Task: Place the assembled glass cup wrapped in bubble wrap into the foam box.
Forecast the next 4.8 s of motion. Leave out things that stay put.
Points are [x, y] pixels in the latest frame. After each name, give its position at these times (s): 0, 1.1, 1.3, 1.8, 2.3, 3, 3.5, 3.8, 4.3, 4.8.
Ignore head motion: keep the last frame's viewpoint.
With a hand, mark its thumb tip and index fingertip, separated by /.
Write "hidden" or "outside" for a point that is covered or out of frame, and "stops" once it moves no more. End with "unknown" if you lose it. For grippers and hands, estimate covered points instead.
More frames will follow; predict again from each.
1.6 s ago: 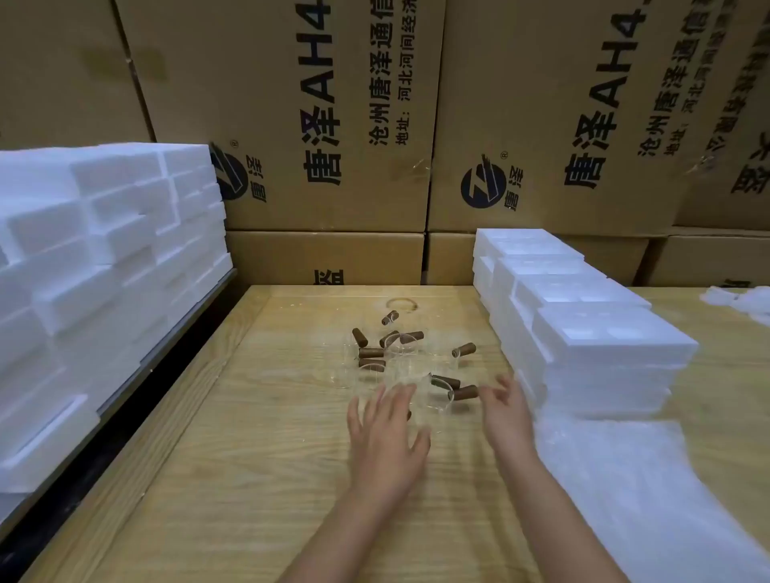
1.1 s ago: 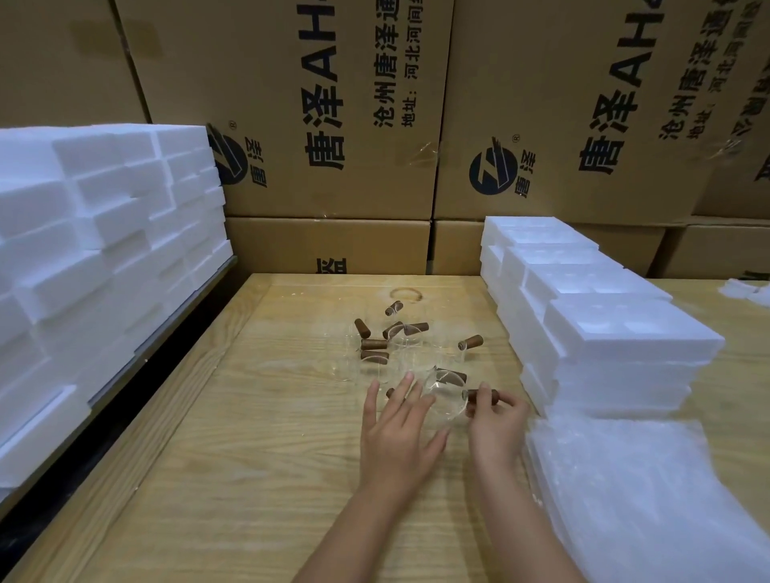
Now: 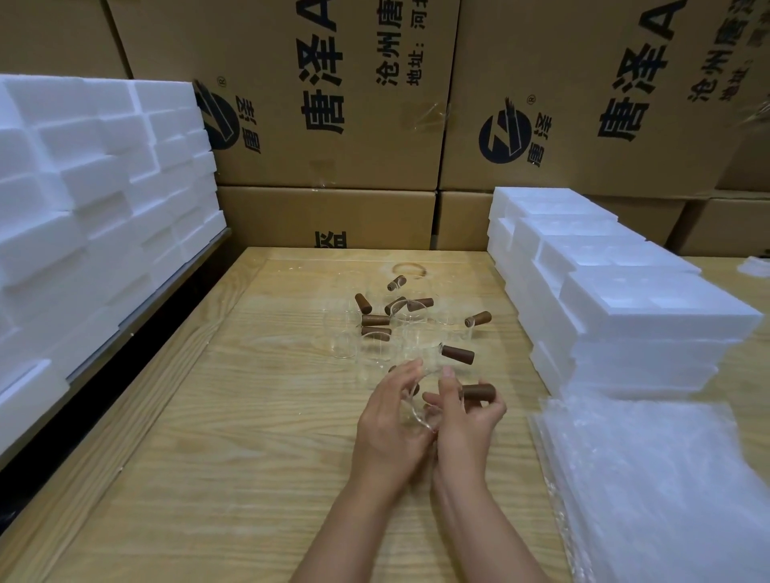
glass cup with wooden handle: [436, 400] [422, 392] [430, 399] [431, 392] [415, 388] [420, 395] [430, 399] [430, 404] [422, 394] [408, 389]
left hand: [438, 413]/[420, 366] [441, 407]/[409, 360] [445, 414]/[419, 364] [431, 416]/[419, 368] [435, 411]/[397, 363] [449, 421]/[396, 338] [444, 414]/[414, 355] [442, 418]/[418, 360] [430, 411]/[411, 358] [433, 399]/[399, 352]
right hand: [442, 371]/[470, 375] [439, 377]/[427, 359] [444, 368]/[438, 374] [388, 396]/[435, 369] [438, 381]/[460, 345] [466, 364]/[452, 383] [460, 365]/[469, 365] [447, 374]/[459, 380] [387, 415]/[440, 371] [421, 389]/[424, 370]

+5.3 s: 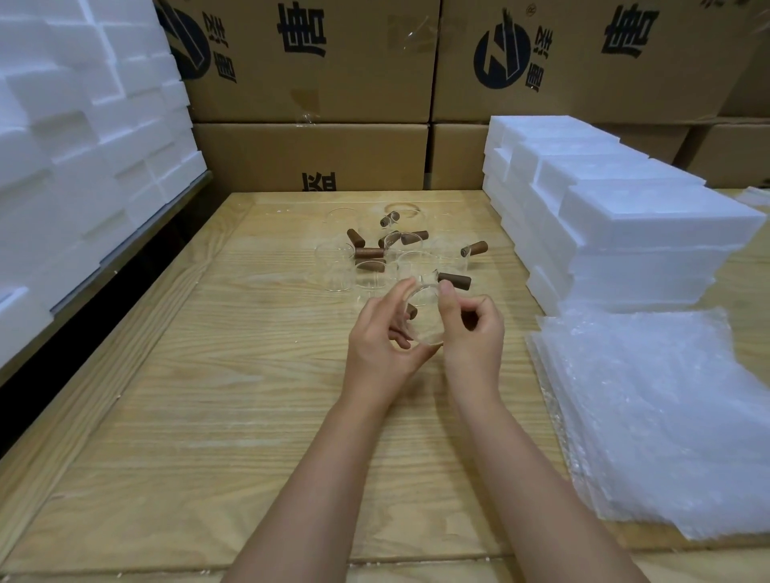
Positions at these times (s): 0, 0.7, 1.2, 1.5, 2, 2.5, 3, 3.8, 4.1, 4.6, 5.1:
glass cup with wooden handle: [427, 314] [413, 304] [422, 311] [428, 319] [412, 304] [413, 300] [417, 299] [420, 289] [416, 279] [414, 279] [436, 273]
left hand: [436, 342]/[413, 278] [431, 326]/[399, 272] [437, 337]/[409, 277] [433, 345]/[416, 279] [441, 324]/[405, 270] [435, 325]/[400, 274] [371, 272]/[401, 281] [411, 304]/[397, 263] [393, 293]/[392, 262] [408, 299]/[388, 261] [424, 299]/[396, 261]
right hand: [437, 281]/[440, 304] [395, 311]/[428, 293] [442, 288]/[440, 312] [423, 292]/[442, 304] [387, 324]/[432, 290] [468, 291]/[461, 287] [469, 281]/[464, 270] [406, 304]/[436, 296] [440, 291]/[420, 284] [422, 287]/[447, 277] [459, 279]/[438, 276]

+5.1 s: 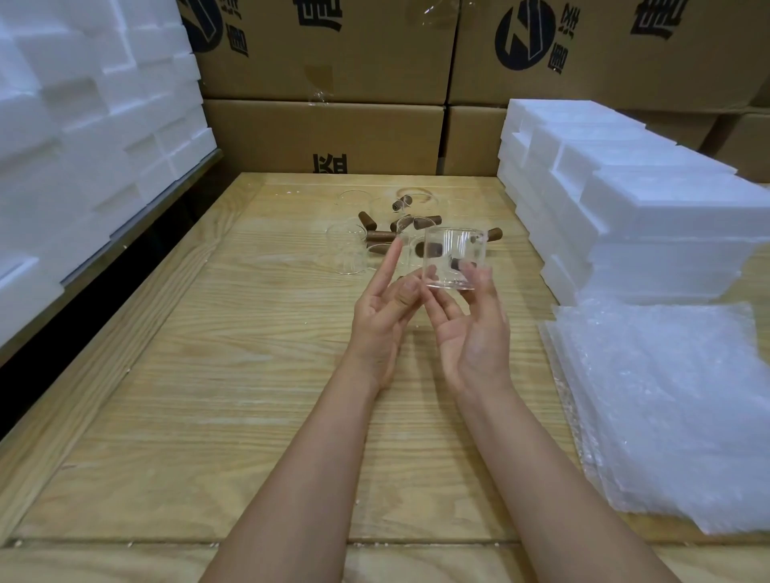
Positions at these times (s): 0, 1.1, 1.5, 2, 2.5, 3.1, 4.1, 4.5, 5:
glass cup with wooden handle: [452, 257] [450, 258] [435, 262] [441, 264] [441, 270] [433, 269] [432, 289] [439, 295] [428, 297]
left hand: [439, 282]/[411, 244] [426, 294]/[407, 266] [442, 293]/[409, 259] [406, 271]/[405, 250] [421, 283]/[416, 260] [431, 290]/[403, 253] [438, 295]/[426, 272] [452, 319]/[431, 262] [418, 282]/[439, 283]
right hand: [476, 264]/[453, 260] [480, 264]/[443, 263] [473, 259]/[455, 271] [473, 262]/[438, 263] [470, 269]/[440, 277] [445, 273]/[441, 274] [478, 270]/[480, 298] [488, 283]/[478, 297] [448, 273]/[463, 293]

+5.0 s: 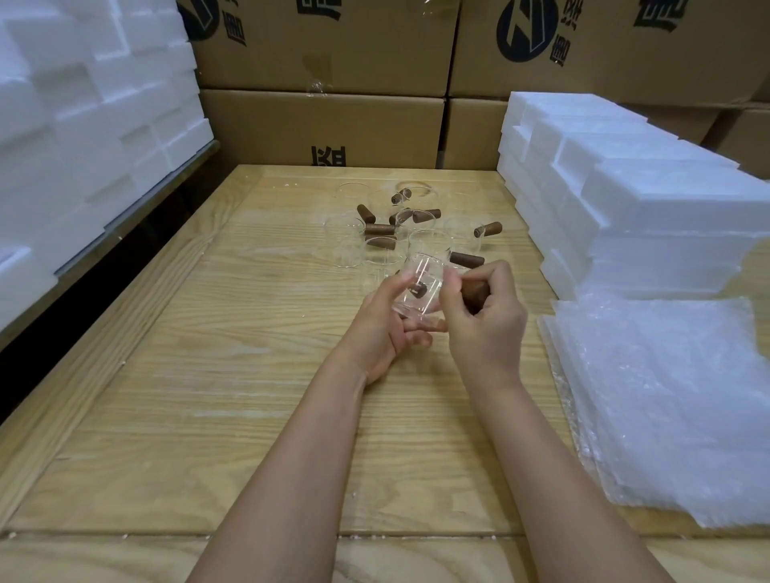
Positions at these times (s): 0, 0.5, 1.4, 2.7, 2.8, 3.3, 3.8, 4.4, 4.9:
glass cup with wooden handle: [427, 290] [405, 297] [404, 269] [421, 291] [421, 291] [437, 298] [428, 298] [441, 300] [432, 295]
left hand: [417, 274]/[438, 276] [398, 271]/[430, 293] [403, 260]/[403, 239] [436, 320]/[415, 260] [433, 322]/[417, 261] [447, 335]/[430, 261] [445, 334]/[416, 272] [448, 331]/[428, 269] [447, 331]/[418, 269]
right hand: [447, 265]/[462, 286] [409, 284]/[409, 274] [445, 258]/[423, 256] [470, 275]/[466, 282] [468, 277]/[466, 284] [474, 289]/[469, 299] [473, 265]/[467, 289] [478, 275]/[470, 292] [475, 264]/[469, 293]

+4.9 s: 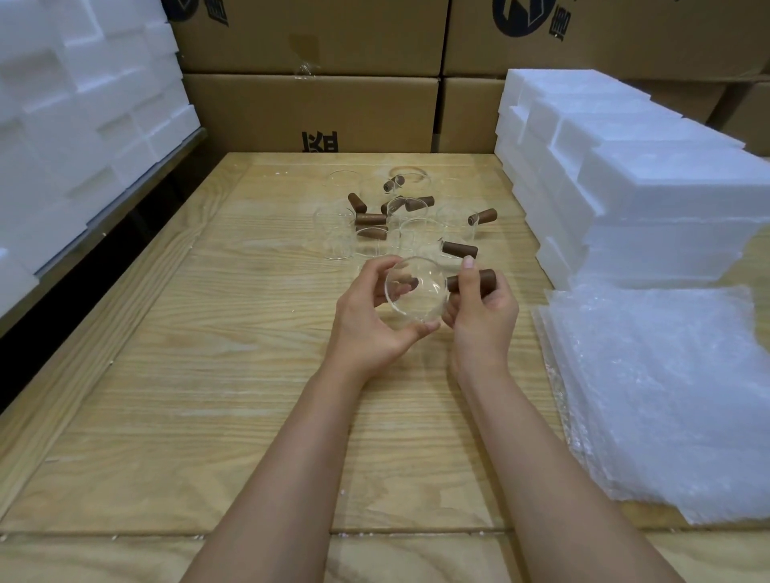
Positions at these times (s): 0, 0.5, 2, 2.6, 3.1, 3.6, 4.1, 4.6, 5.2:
glass cup with wooden handle: [421, 288] [414, 297] [409, 320] [409, 320] [409, 323] [413, 348] [440, 262] [429, 268] [448, 272]
bubble wrap sheet: hidden hidden [415, 248] [452, 258] [439, 257] [438, 253] [440, 256] [451, 251] [484, 265]
left hand: [438, 324]/[406, 262] [433, 327]/[402, 277] [367, 272]/[355, 291] [379, 266]/[393, 233] [376, 242]/[399, 207] [367, 247]/[395, 240] [398, 260]/[399, 212] [406, 249]/[432, 207] [460, 252]/[482, 212]
right hand: [466, 256]/[459, 286] [453, 261]/[464, 265] [492, 258]/[469, 252] [535, 286]/[537, 269] [451, 312]/[452, 317] [457, 330]/[455, 322] [489, 259]/[492, 248] [468, 271]/[477, 262] [473, 266]/[485, 275]

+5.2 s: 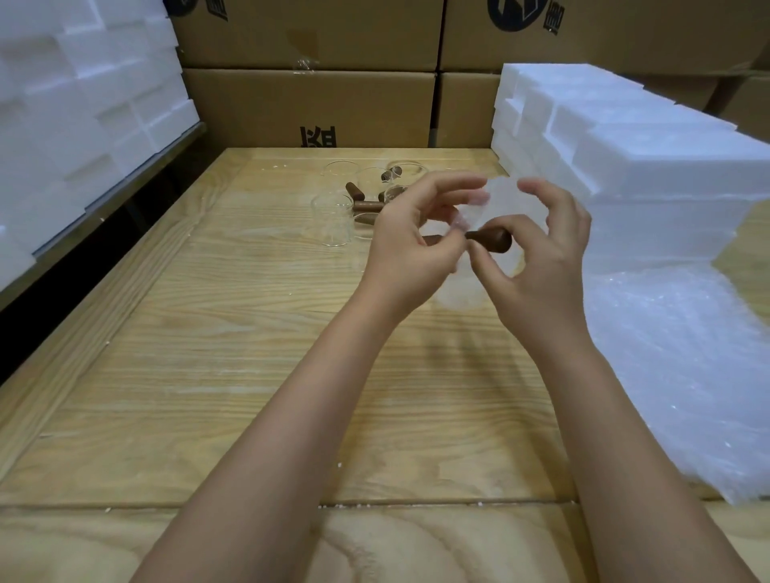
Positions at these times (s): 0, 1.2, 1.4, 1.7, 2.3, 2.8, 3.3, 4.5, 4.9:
glass cup with wooden handle: [445, 240] [428, 254] [424, 255] [418, 259] [405, 261] [395, 250] [390, 245] [430, 275] [425, 290]
bubble wrap sheet: [481, 238] [435, 235] [428, 236] [426, 233] [422, 237] [418, 236] [411, 223] [445, 242] [431, 266]
left hand: [457, 226]/[478, 182] [440, 249]/[425, 229] [442, 251]/[426, 232] [447, 266]/[440, 240] [395, 230]/[435, 239] [370, 226]/[429, 225] [380, 219]/[413, 221] [410, 246]/[419, 254] [400, 299]/[415, 265]
right hand: [470, 241]/[482, 250] [440, 262]/[431, 267] [433, 265]/[420, 267] [454, 236]/[429, 224] [451, 266]/[438, 245] [468, 262]/[446, 249] [483, 241]/[482, 239] [474, 239]/[480, 246] [424, 257]/[431, 268]

